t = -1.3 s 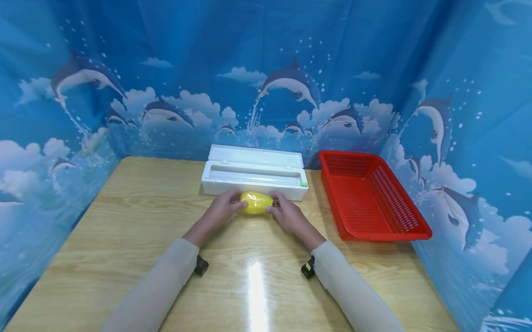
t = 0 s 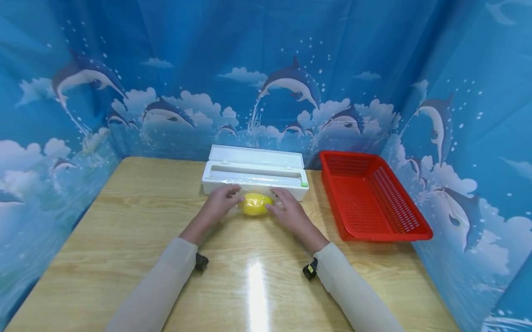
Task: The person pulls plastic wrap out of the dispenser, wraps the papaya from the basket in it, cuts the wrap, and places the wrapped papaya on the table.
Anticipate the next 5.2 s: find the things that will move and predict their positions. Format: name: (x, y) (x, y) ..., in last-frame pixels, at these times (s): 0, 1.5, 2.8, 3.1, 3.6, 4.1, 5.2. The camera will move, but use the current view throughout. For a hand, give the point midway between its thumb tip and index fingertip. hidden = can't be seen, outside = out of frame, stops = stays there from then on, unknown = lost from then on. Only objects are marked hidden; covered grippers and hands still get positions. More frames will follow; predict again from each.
green sliding cutter: (304, 184) (304, 184) (299, 183) (294, 182) (282, 182) (238, 177) hidden
left hand: (242, 192) (304, 182) (300, 185) (297, 184) (286, 184) (242, 181) (217, 177)
right hand: (268, 196) (297, 182) stops

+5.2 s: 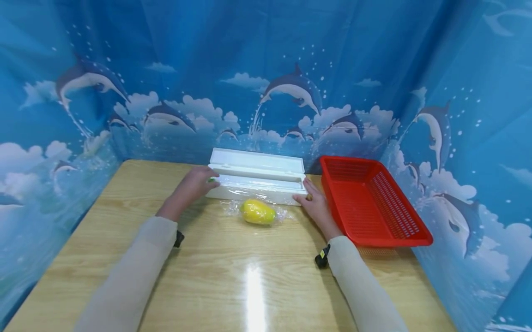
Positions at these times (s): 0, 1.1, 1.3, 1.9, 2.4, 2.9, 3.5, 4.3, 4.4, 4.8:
clear plastic wrap sheet: (258, 202) (260, 204) (260, 204) (260, 210) (261, 215) stops
left hand: (218, 181) (223, 187) (222, 189) (219, 194) (217, 201) (217, 207) (222, 213) (228, 214) (228, 215) (228, 209)
right hand: (298, 186) (296, 193) (296, 195) (297, 204) (295, 220) (292, 228) (284, 213) (278, 217) (278, 217) (280, 208)

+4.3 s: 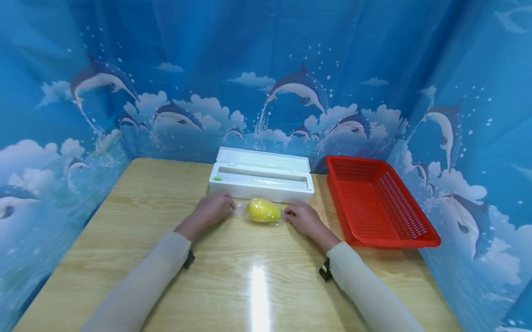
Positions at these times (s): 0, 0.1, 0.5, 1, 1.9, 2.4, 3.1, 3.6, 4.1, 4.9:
yellow papaya: (263, 211) (263, 211) (263, 212) (263, 212) (264, 217) stops
clear plastic wrap sheet: (263, 211) (263, 211) (262, 212) (263, 212) (267, 223) (264, 228) (263, 227) (264, 227) (263, 228) (263, 223)
left hand: (233, 212) (234, 213) (234, 207) (255, 210) (261, 209) stops
right hand: (283, 216) (283, 216) (286, 207) (270, 202) (270, 210) (271, 219) (273, 248) (267, 253) (266, 253) (266, 230)

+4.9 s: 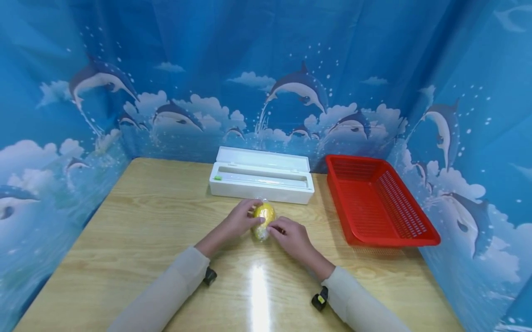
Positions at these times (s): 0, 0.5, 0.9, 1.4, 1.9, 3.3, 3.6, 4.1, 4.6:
right hand: (266, 230) (266, 217) (266, 215) (265, 214) (266, 214) (265, 212) (267, 213) stops

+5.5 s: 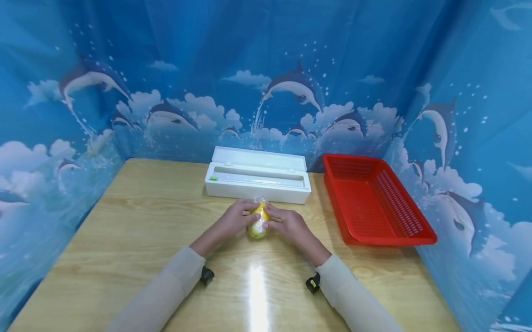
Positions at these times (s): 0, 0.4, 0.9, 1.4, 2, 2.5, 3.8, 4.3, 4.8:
left hand: (260, 210) (260, 209) (259, 209) (259, 208) (259, 209) (260, 211) (250, 212) (249, 210) (256, 209)

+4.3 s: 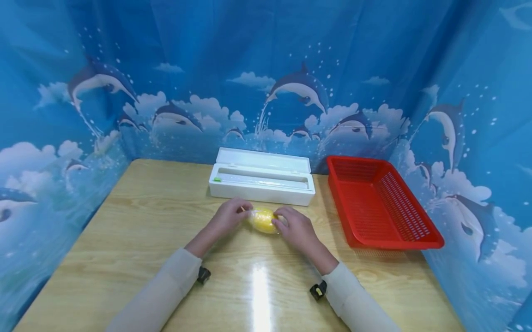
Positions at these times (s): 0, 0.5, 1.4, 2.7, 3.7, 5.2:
left hand: (252, 212) (259, 211) (268, 211) (267, 210) (265, 216) (263, 212)
right hand: (272, 218) (272, 223) (274, 237) (269, 236) (270, 220) (267, 221)

